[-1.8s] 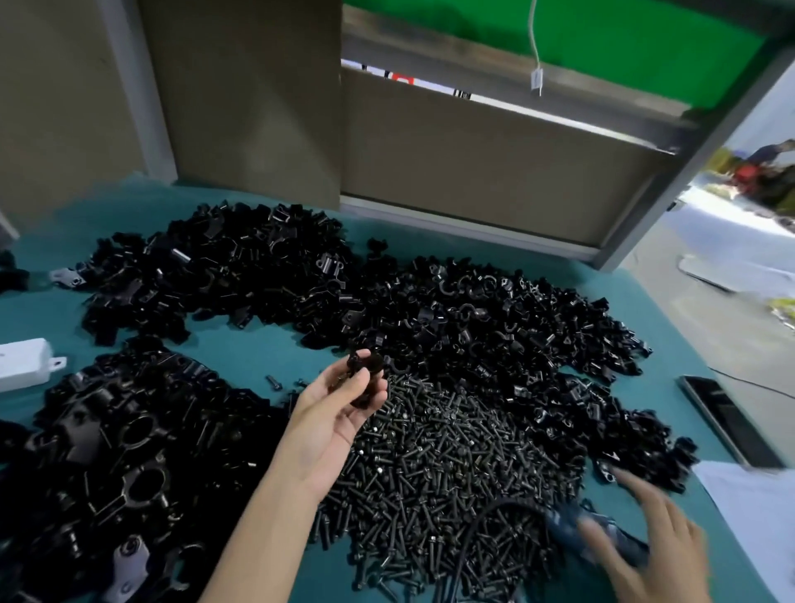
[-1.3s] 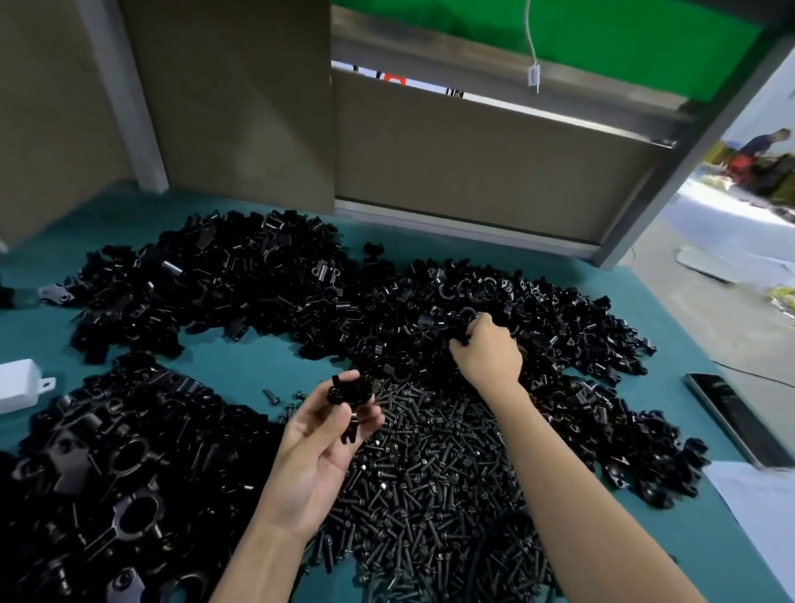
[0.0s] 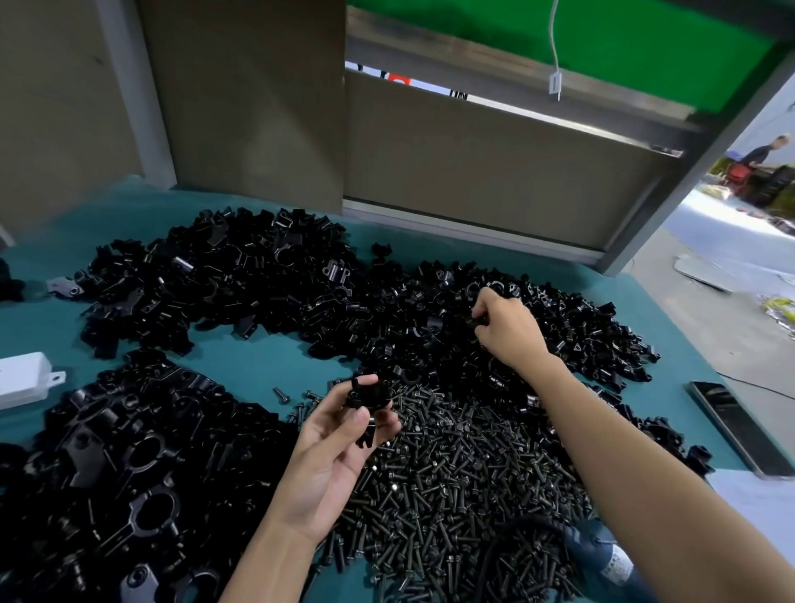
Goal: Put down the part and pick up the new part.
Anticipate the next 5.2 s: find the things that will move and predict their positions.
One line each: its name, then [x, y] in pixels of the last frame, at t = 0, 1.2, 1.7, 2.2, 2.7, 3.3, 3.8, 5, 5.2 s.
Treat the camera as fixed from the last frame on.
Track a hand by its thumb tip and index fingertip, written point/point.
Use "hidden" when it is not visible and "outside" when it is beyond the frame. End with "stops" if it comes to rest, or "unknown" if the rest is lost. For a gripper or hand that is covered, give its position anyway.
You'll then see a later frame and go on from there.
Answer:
black metal ring clamp bracket: [369, 400] [395, 412] [378, 401] [356, 397] [362, 398] [376, 406] [369, 405] [360, 397] [357, 395]
small black clamp cap: [479, 320] [397, 392] [377, 387] [354, 384] [360, 385] [375, 394] [368, 393] [358, 385] [355, 383]
left hand: [379, 418]/[381, 380] [390, 413]/[383, 379] [367, 402]/[375, 386] [345, 397]/[353, 383] [350, 398]/[361, 383] [366, 403]/[377, 390] [357, 400]/[368, 388] [345, 393]/[365, 379] [343, 394]/[358, 378]
right hand: [485, 326]/[478, 316] [429, 426]/[415, 399] [609, 407]/[605, 393] [552, 402]/[536, 386] [492, 397]/[492, 390] [476, 393]/[466, 379] [463, 402]/[450, 389] [430, 389]/[415, 363] [423, 421]/[413, 410]

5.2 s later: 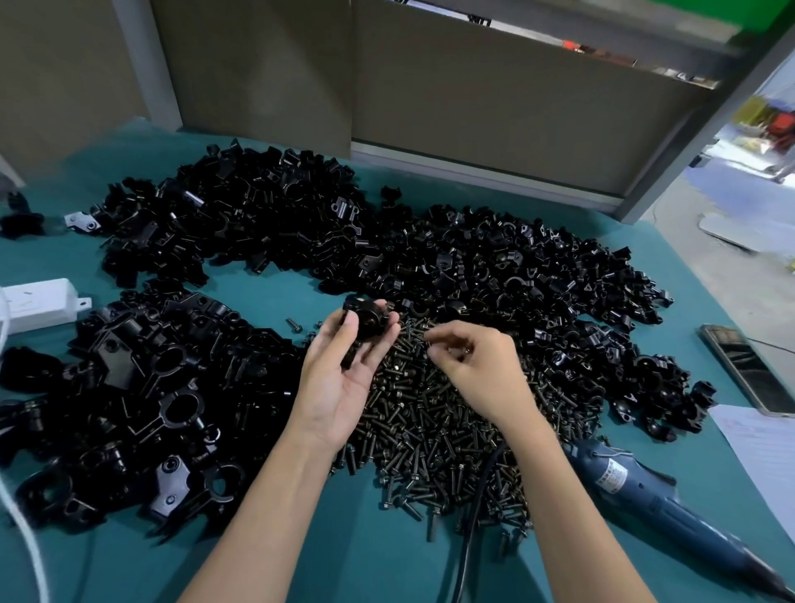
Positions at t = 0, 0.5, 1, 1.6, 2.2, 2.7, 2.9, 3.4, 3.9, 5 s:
black metal ring clamp bracket: [366, 318] [356, 319] [363, 324] [363, 333] [375, 338] [374, 334] [357, 326] [354, 325] [355, 327] [361, 327]
small black clamp cap: [364, 307] [355, 309] [362, 314] [362, 319] [373, 324] [375, 322] [357, 316] [354, 315] [356, 317] [361, 317]
left hand: [353, 315]/[367, 304] [363, 321]/[363, 306] [380, 331]/[371, 305] [396, 338]/[386, 312] [413, 342]/[391, 312] [407, 341]/[393, 317] [383, 337]/[371, 312] stops
right hand: [430, 347]/[421, 336] [408, 356]/[404, 336] [424, 352]/[417, 347] [366, 313]/[372, 308] [383, 318]/[378, 311] [412, 296]/[411, 293] [530, 325]/[524, 310] [617, 394]/[601, 383] [435, 384]/[448, 372] [441, 395]/[439, 385]

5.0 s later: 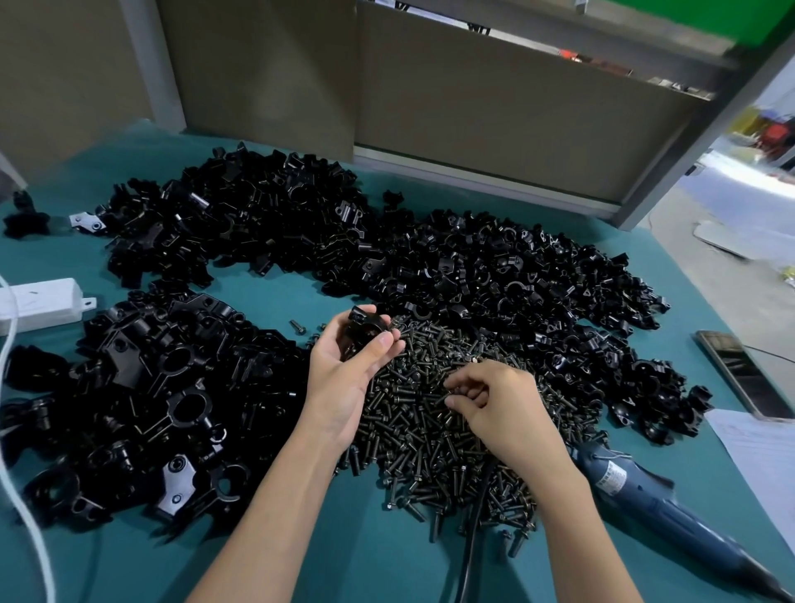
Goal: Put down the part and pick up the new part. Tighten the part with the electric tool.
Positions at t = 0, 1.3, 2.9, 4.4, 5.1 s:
black metal ring clamp bracket: [365, 329] [377, 337] [380, 339] stops
blue electric screwdriver: [653, 509] [653, 509] [701, 249] [562, 180] [563, 195]
small black clamp cap: [365, 320] [376, 324] [382, 327] [380, 332] [381, 335]
left hand: [388, 339]/[376, 313] [411, 340]/[400, 303] [418, 353]/[396, 309] [418, 363]/[396, 311] [415, 356]/[399, 324]
right hand: [443, 397]/[441, 388] [387, 319]/[390, 315] [670, 220]/[702, 205] [489, 189]/[506, 195] [485, 193]/[503, 197]

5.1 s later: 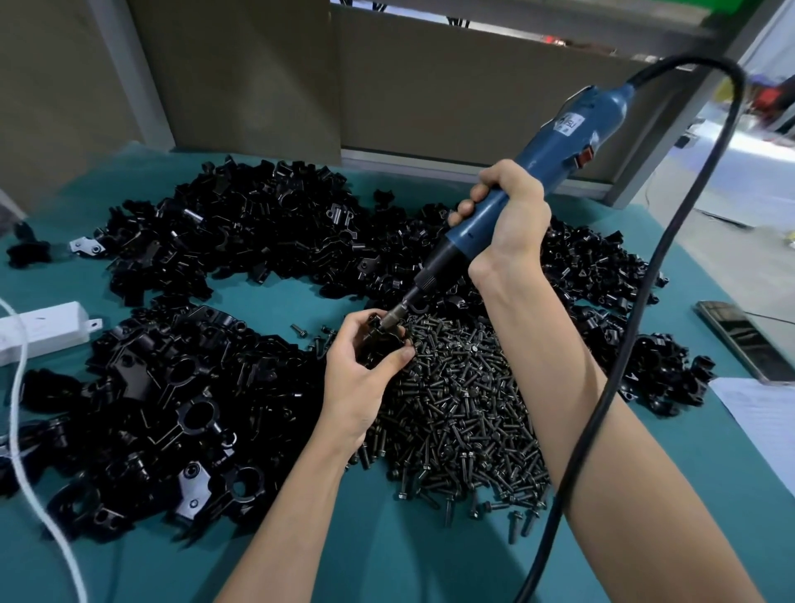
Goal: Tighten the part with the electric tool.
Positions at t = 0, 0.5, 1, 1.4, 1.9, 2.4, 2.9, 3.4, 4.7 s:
blue electric screwdriver: [532, 177] [529, 176] [525, 177] [530, 170] [596, 133] [561, 160] [542, 160] [543, 165] [537, 170]
right hand: [469, 183]/[487, 186] [469, 184]/[487, 186] [464, 183]/[481, 187] [466, 181]/[482, 185] [526, 161]/[530, 138] [498, 183]/[504, 163] [483, 184]/[494, 175] [480, 190]/[496, 183] [474, 192]/[492, 189]

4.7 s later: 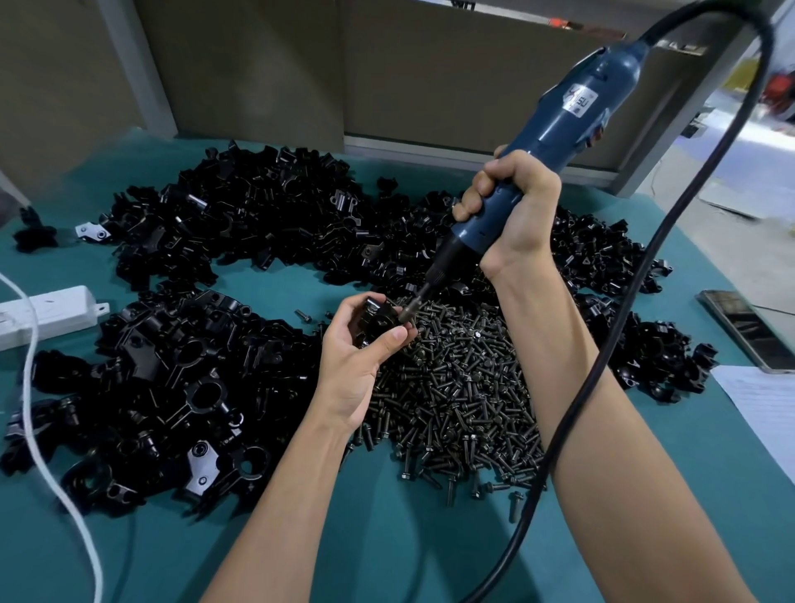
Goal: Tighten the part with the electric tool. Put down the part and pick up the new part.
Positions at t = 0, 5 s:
black metal ring clamp bracket: [376, 321] [157, 368]
blue electric screwdriver: [542, 147] [675, 426]
left hand: [411, 334]/[389, 305] [403, 282]/[408, 301]
right hand: [478, 174]/[495, 171] [624, 398]/[671, 369]

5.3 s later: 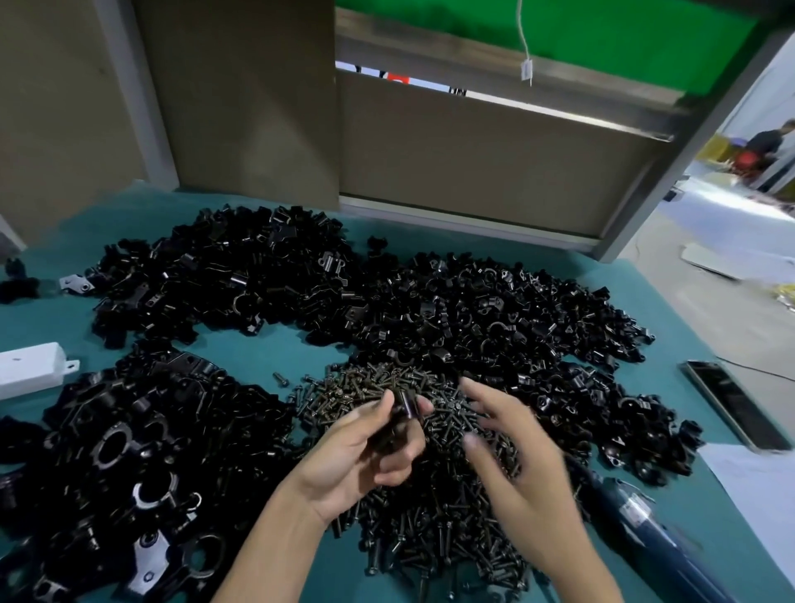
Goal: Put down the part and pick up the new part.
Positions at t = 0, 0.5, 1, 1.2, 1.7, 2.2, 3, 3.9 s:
black metal clamp bracket: [395, 420] [391, 403] [384, 391] [386, 389] [383, 390] [387, 395] [373, 396] [361, 380]
small black clamp cap: hidden hidden hidden [481, 323] [498, 324] [411, 365] [376, 376] [361, 366]
left hand: [404, 394]/[434, 409] [384, 379]/[405, 362] [375, 395]/[389, 372] [376, 392]/[389, 371] [372, 388]/[385, 370] [386, 394]/[395, 372] [370, 384]/[375, 369] [345, 375]/[357, 365]
right hand: [459, 440]/[458, 382] [378, 407]/[388, 377] [483, 326]/[472, 315] [476, 333]/[475, 315] [478, 325]/[485, 321] [416, 370]/[417, 361] [387, 391]/[383, 368] [428, 375]/[425, 375]

